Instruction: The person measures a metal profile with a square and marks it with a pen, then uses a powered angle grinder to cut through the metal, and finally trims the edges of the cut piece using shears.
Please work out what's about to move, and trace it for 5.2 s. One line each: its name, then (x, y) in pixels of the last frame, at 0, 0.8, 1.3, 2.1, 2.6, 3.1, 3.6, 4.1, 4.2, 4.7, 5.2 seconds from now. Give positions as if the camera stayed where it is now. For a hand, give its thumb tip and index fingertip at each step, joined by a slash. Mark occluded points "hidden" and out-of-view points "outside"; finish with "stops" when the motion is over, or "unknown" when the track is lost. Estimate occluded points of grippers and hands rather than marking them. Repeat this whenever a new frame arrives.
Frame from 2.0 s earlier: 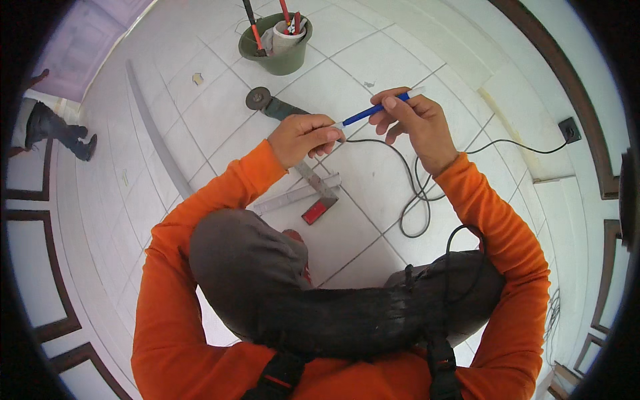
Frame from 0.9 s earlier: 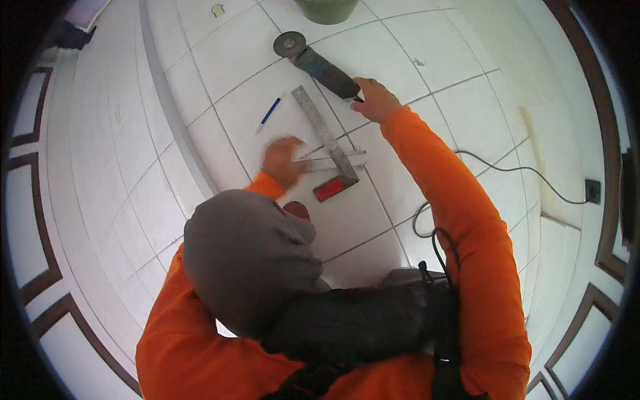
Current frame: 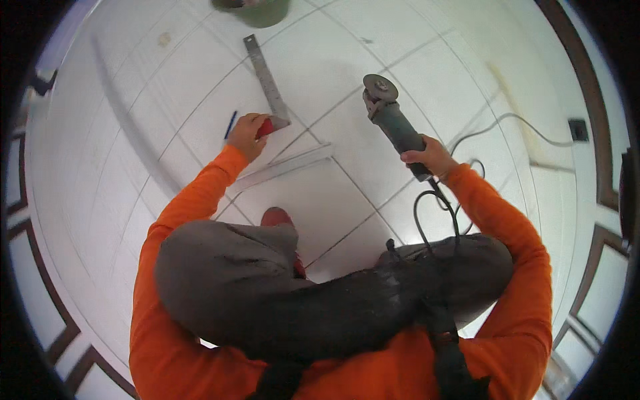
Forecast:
green corded angle grinder: (396, 125) (458, 64) (573, 134) (574, 150) (537, 122) (478, 126) (458, 159) (429, 177) (426, 178) stops
short silver metal profile: (285, 166) (285, 166) (285, 166) (285, 166) (285, 166) (314, 157) (341, 149) (351, 154) stops
left hand: (265, 137)/(268, 116) (453, 75)/(449, 80) (554, 156)/(539, 134) (553, 180)/(529, 151) (520, 159)/(493, 131) (336, 155)/(328, 133) (344, 154)/(344, 135) (359, 155)/(354, 140) stops
right hand: (403, 158)/(406, 150) (473, 113)/(477, 97) (585, 129)/(565, 106) (573, 155)/(553, 125) (550, 131)/(522, 116) (467, 129)/(467, 129) (448, 169)/(454, 160) (421, 188)/(433, 173) (420, 189)/(431, 176) (417, 188)/(427, 176) (416, 183)/(425, 174)

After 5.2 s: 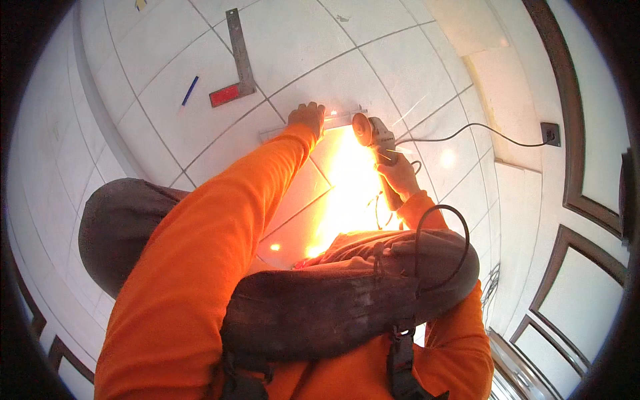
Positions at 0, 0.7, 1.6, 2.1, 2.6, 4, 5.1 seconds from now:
green corded angle grinder: (385, 157) (382, 149) (383, 141) (385, 142) (392, 147) (390, 144) (389, 140)
right hand: (377, 165)/(387, 158) (375, 160)/(387, 149) (374, 149)/(384, 140) (376, 155)/(388, 146) (382, 159)/(396, 149) (379, 156)/(397, 144) (380, 153)/(396, 143)

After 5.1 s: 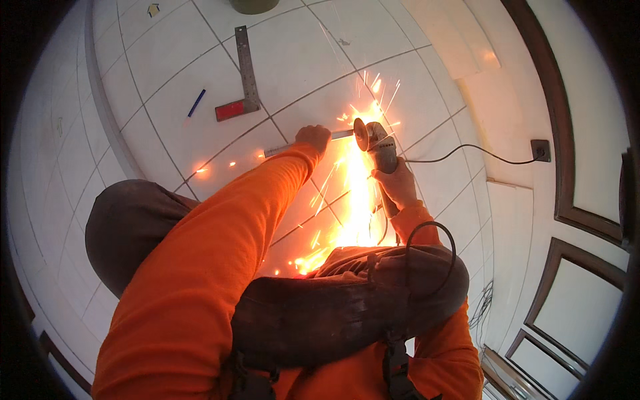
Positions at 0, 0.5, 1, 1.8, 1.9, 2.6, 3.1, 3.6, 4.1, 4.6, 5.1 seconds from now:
green corded angle grinder: (385, 160) (385, 156) (402, 161) (382, 170) (383, 171) (381, 166) (382, 162) (381, 160) (379, 160) (387, 163) (388, 165)
right hand: (376, 173)/(391, 163) (375, 168)/(393, 157) (389, 170)/(403, 164) (375, 183)/(388, 174) (374, 183)/(388, 174) (372, 178)/(382, 167) (372, 175)/(383, 166) (373, 172)/(382, 165) (370, 172)/(385, 163) (377, 176)/(392, 165) (378, 178)/(393, 166)

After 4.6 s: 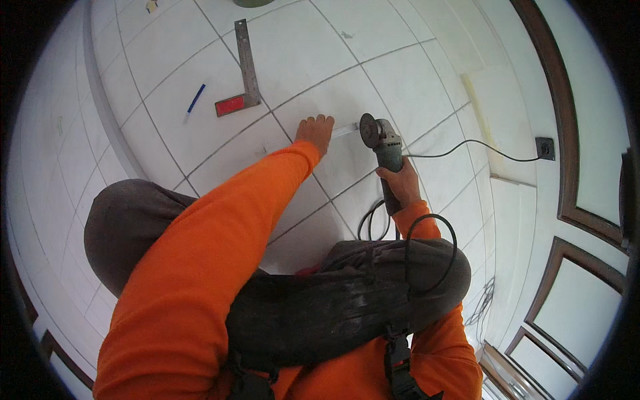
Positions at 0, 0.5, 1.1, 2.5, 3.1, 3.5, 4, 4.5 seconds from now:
short silver metal profile: (316, 139) (314, 132) (315, 136) (316, 135) (315, 134) (315, 134) (312, 134) (295, 110)
left hand: (323, 142)/(325, 126) (320, 135)/(326, 122) (323, 142)/(326, 123) (322, 141)/(326, 121) (322, 136)/(325, 121) (323, 141)/(325, 123) (323, 139)/(324, 124) (312, 114)/(305, 100)

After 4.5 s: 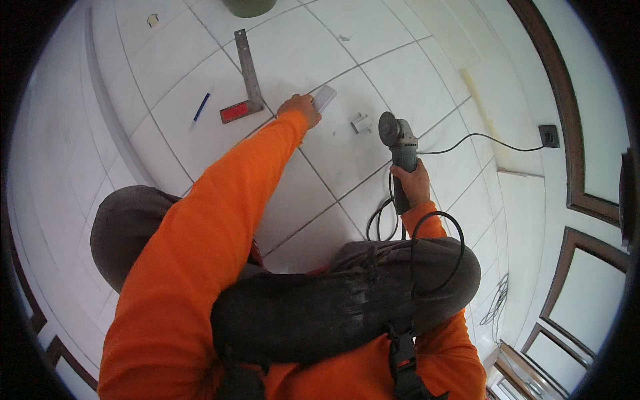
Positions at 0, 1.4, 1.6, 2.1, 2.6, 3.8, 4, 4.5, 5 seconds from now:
green corded angle grinder: (404, 159) (391, 166) (392, 168) (391, 169) (390, 169) (381, 165) stops
short silver metal profile: (301, 114) (323, 134) (326, 134) (324, 134) (330, 135) stops
left hand: (317, 118)/(310, 104) (317, 148)/(313, 126) (323, 148)/(318, 126) (324, 146)/(315, 124) (328, 142)/(325, 125) stops
right hand: (393, 168)/(406, 162) (383, 178)/(397, 167) (383, 180)/(397, 170) unknown

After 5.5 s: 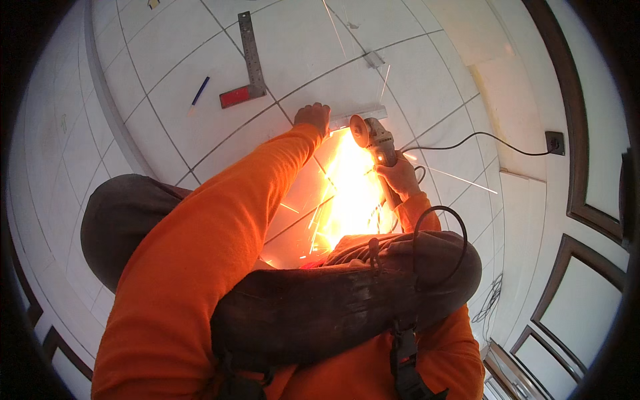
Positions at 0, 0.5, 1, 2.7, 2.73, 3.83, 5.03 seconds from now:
green corded angle grinder: (384, 154) (383, 152) (384, 151) (380, 140) (379, 140) (391, 153) (383, 148)
right hand: (377, 168)/(387, 156) (376, 164)/(386, 155) (376, 163)/(385, 153) (372, 151)/(381, 141) (371, 150)/(380, 141) (382, 167)/(393, 157) (375, 161)/(386, 150)

